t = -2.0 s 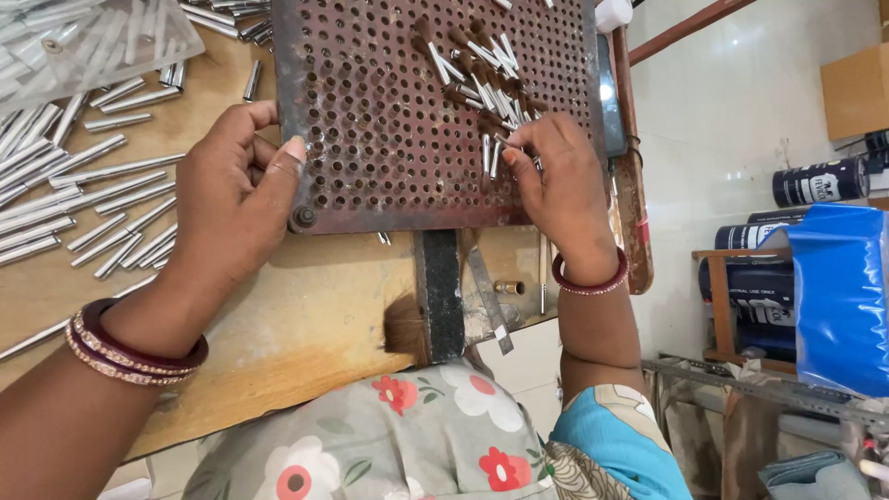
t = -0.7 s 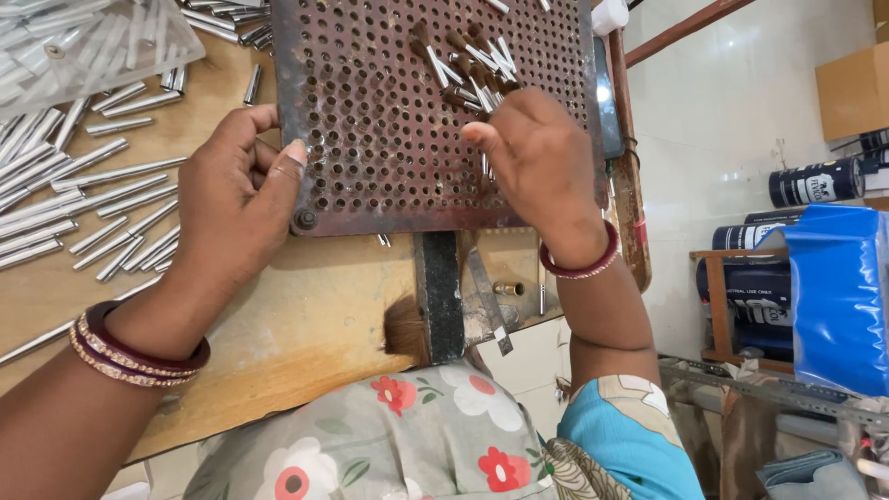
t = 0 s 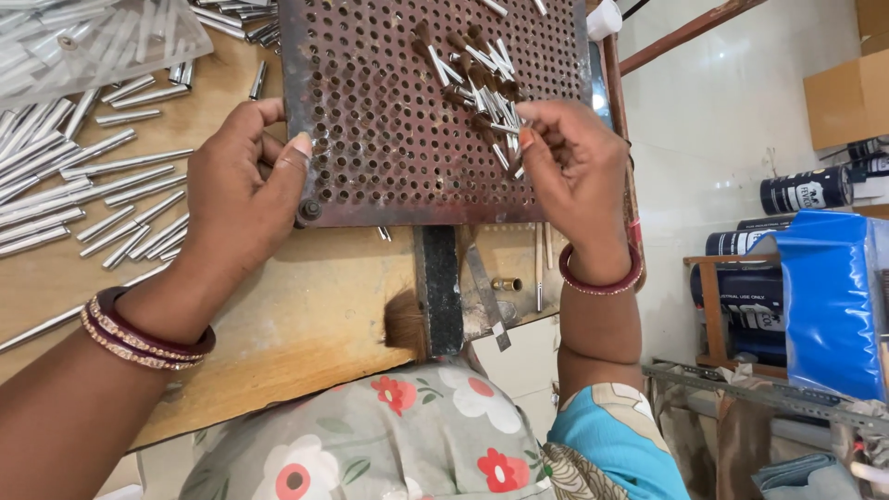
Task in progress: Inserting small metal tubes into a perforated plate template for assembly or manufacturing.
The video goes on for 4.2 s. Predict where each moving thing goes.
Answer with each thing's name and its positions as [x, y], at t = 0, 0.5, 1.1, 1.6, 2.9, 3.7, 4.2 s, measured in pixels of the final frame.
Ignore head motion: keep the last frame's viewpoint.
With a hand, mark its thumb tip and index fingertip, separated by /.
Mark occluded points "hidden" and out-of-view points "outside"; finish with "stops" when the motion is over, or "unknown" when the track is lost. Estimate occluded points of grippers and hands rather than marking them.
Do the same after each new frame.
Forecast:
metal ferrule with brown bristles: [501, 128] [474, 156] hidden hidden hidden hidden hidden
metal ferrule with brown bristles: hidden hidden hidden hidden [490, 125] [455, 141] hidden
right hand: [528, 134]/[523, 108] [494, 148]/[500, 142] [480, 133]/[499, 133] [513, 141]/[520, 140] [505, 133]/[512, 120] [468, 125]/[483, 129] [487, 95]/[502, 100]

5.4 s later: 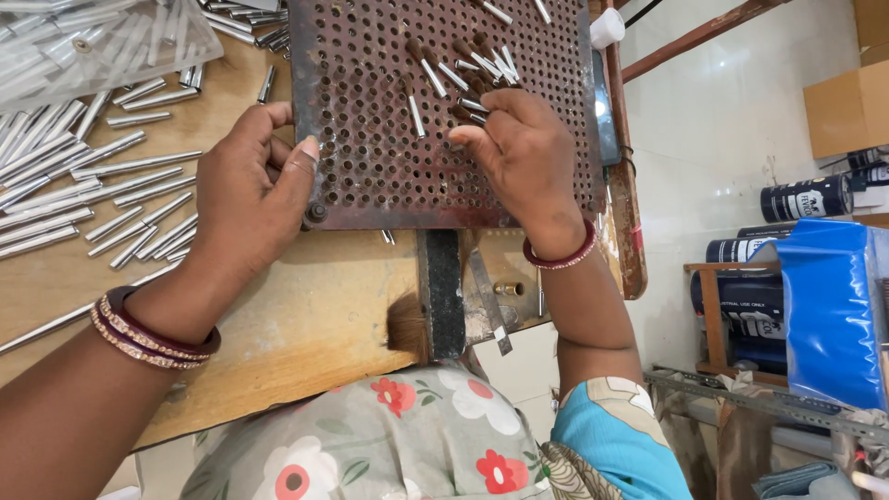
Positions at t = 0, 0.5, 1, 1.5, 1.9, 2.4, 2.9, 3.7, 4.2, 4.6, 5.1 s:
metal ferrule with brown bristles: [475, 118] [482, 111] [485, 147] hidden hidden hidden hidden hidden hidden hidden hidden
metal ferrule with brown bristles: hidden hidden hidden hidden hidden [499, 158] [471, 175] hidden hidden hidden hidden
metal ferrule with brown bristles: hidden hidden hidden hidden hidden hidden hidden [507, 132] [463, 171] hidden hidden
right hand: [452, 131]/[491, 128] [495, 129]/[502, 122] [506, 136]/[515, 137] [449, 128]/[483, 127] [469, 107]/[455, 87] [519, 156]/[521, 144] [491, 163]/[501, 164] [507, 126]/[516, 129] [478, 167]/[489, 162] [419, 158]/[466, 145] [431, 113]/[439, 113]

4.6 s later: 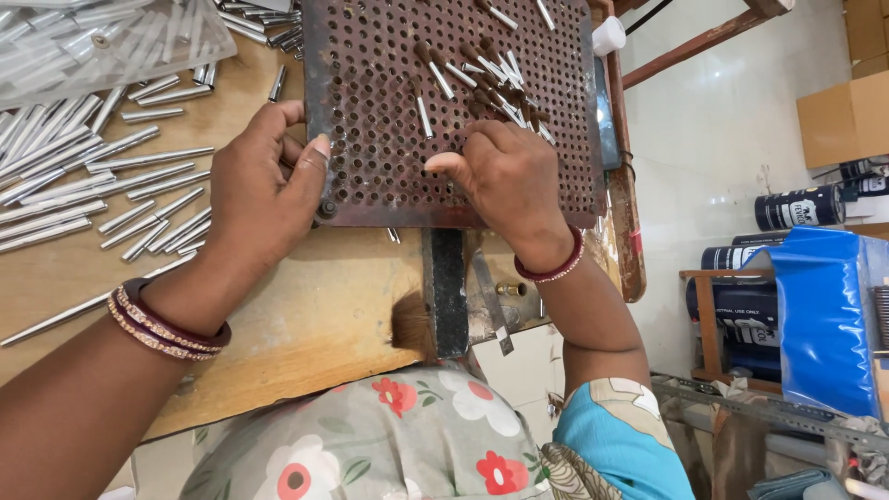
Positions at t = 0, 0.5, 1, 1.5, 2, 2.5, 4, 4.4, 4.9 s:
metal ferrule with brown bristles: [424, 112] [427, 102] [476, 155] [465, 176] hidden hidden hidden hidden hidden
metal ferrule with brown bristles: [458, 74] [458, 74] [458, 74] [458, 74] [458, 74] [458, 74] [458, 74] [445, 77] [457, 155]
right hand: [428, 161]/[474, 149] [440, 117]/[448, 116] [498, 154]/[501, 146] [482, 173]/[490, 164] [455, 161]/[484, 164] [445, 84]/[458, 85] [474, 79]/[493, 86] [463, 84]/[471, 79] [473, 150]/[484, 140]

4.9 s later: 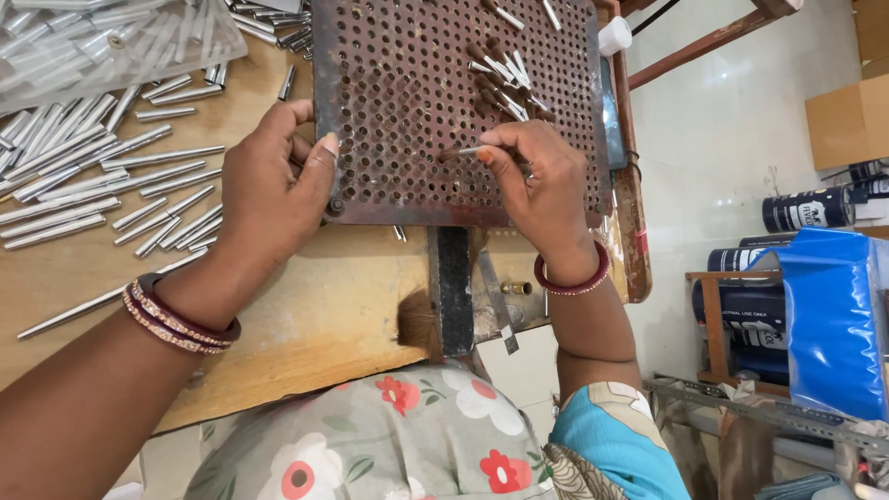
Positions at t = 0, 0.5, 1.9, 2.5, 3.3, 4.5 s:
metal ferrule with brown bristles: hidden hidden [478, 124] [462, 147] hidden hidden
right hand: [480, 147]/[490, 138] [432, 142]/[480, 137] [487, 131]/[498, 131] [471, 137]/[482, 131] [419, 142]/[463, 133] [477, 126]/[489, 121]

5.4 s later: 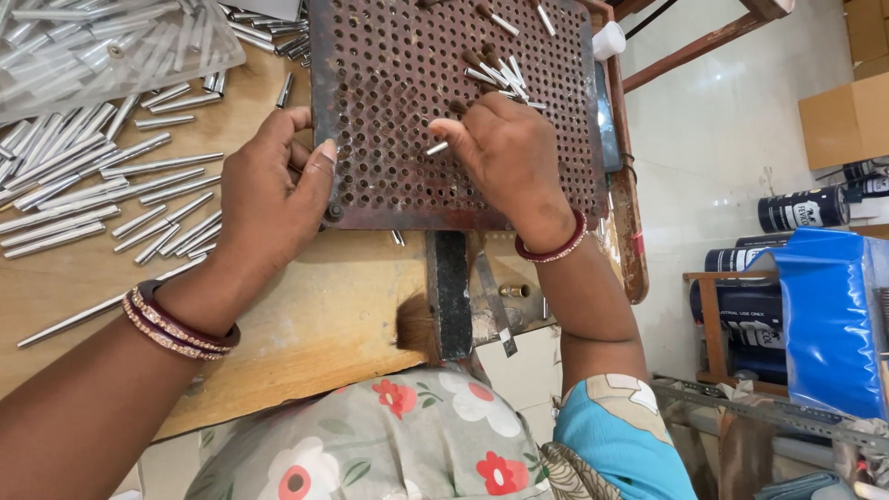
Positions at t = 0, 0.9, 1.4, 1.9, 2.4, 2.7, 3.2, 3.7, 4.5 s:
metal ferrule with brown bristles: hidden hidden [488, 161] [471, 173] [451, 185] hidden hidden hidden hidden
metal ferrule with brown bristles: [477, 111] [477, 111] [477, 111] [477, 111] [477, 111] [477, 111] [479, 107] [473, 180] hidden
right hand: [429, 131]/[483, 144] [421, 129]/[460, 128] [487, 173]/[490, 150] [497, 171]/[497, 157] [464, 179]/[475, 176] [438, 163]/[470, 158] [493, 120]/[499, 115] [486, 175]/[493, 166] [443, 171]/[479, 174]

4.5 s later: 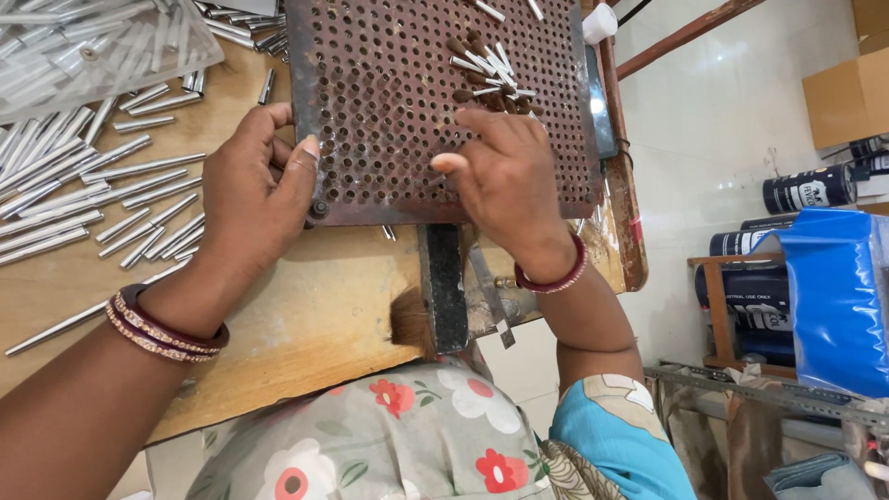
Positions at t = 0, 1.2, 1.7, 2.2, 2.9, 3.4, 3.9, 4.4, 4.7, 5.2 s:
metal ferrule with brown bristles: hidden [495, 181] [458, 186] hidden hidden hidden hidden hidden hidden hidden
metal ferrule with brown bristles: hidden hidden hidden hidden [515, 128] [519, 128] [481, 134] hidden hidden hidden
right hand: [429, 168]/[467, 169] [514, 181]/[514, 169] [471, 178]/[485, 175] [470, 189]/[448, 172] [522, 140]/[526, 137] [547, 121]/[547, 115] [502, 123]/[508, 122] [466, 109]/[493, 107] [515, 123]/[516, 98] [522, 113]/[511, 84]

